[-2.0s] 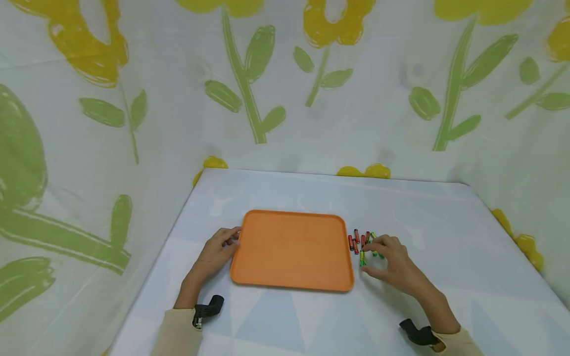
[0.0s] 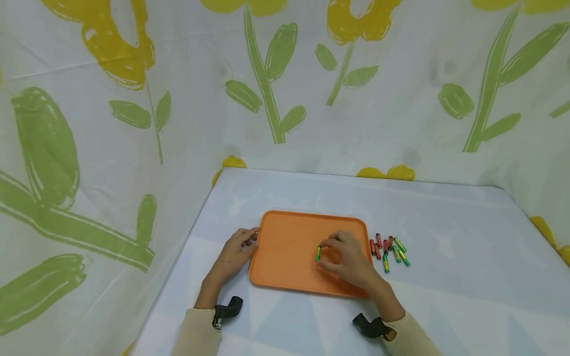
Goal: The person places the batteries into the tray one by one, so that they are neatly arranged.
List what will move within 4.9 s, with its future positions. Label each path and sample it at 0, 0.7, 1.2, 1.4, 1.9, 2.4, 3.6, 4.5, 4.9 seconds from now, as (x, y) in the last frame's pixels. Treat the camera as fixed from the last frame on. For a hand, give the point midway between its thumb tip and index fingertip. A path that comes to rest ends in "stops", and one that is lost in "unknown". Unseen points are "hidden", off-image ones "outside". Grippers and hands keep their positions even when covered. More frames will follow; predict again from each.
green and yellow battery: (318, 254) (297, 254) (281, 251) (275, 250) (266, 247) (261, 245) stops
right hand: (316, 259) (294, 258) (279, 254) (273, 252) (264, 250) (259, 249) (289, 251) (365, 253) (376, 258)

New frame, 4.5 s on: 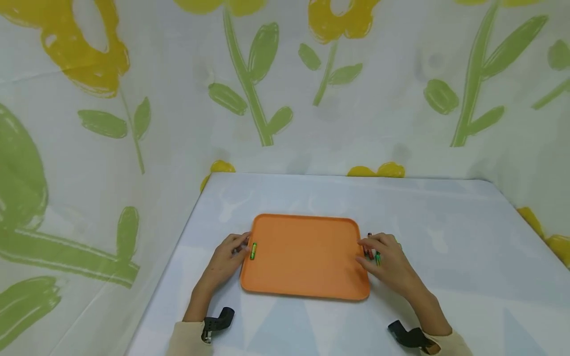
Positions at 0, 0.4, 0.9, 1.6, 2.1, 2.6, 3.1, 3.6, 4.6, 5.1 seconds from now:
green and yellow battery: (378, 259) (378, 259) (380, 260) (384, 263) (379, 256) (361, 253) (339, 254) (319, 254) (295, 254) (282, 253)
right hand: (357, 254) (368, 258) (376, 263) (381, 265) (376, 260) (359, 257) (336, 259) (315, 259) (290, 258) (278, 258)

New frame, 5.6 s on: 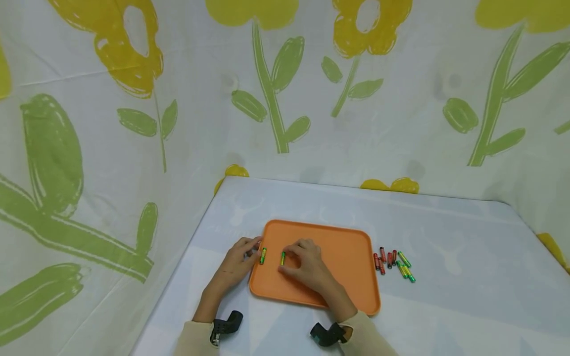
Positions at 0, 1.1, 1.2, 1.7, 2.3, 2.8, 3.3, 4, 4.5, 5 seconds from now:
green and yellow battery: (282, 259) (268, 256) stops
right hand: (279, 263) (263, 260) (262, 260) (263, 258) (305, 268) (365, 266) (392, 267) (399, 270) stops

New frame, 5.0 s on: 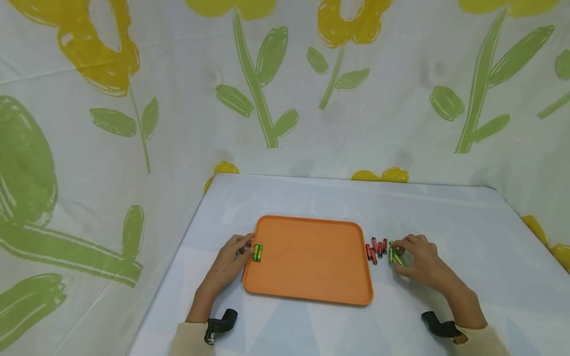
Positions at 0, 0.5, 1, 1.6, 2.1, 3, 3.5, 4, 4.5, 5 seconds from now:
green and yellow battery: (390, 255) (368, 254) (340, 255) (312, 257) (291, 256) (269, 254) (264, 253) stops
right hand: (391, 258) (369, 258) (340, 260) (312, 261) (290, 259) (268, 257) (263, 256) (265, 255) (303, 257) (361, 256)

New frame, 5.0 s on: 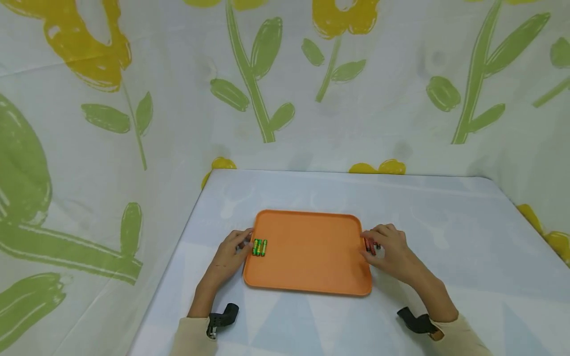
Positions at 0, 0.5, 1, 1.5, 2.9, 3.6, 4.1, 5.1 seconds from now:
green and yellow battery: (395, 253) (395, 253) (395, 253) (395, 254) (340, 247) (312, 248) (294, 248) (274, 246)
right hand: (360, 247) (390, 252) (396, 255) (394, 256) (339, 252) (309, 253) (291, 252) (271, 250)

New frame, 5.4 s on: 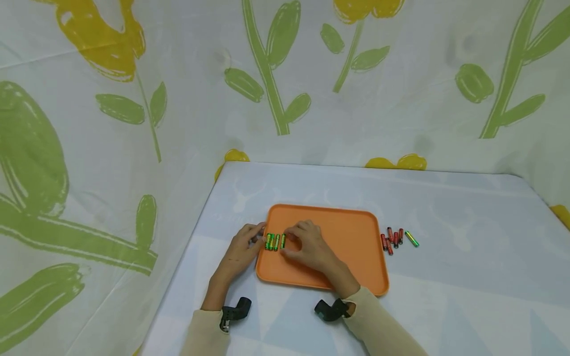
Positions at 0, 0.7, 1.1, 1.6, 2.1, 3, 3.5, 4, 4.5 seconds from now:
green and yellow battery: (411, 238) (411, 238) (411, 238) (411, 238) (411, 238) (412, 237) (389, 242) (359, 244) (338, 246)
right hand: (280, 245) (285, 245) (321, 243) (375, 238) (411, 241) (410, 241) (388, 246) (358, 250) (335, 250)

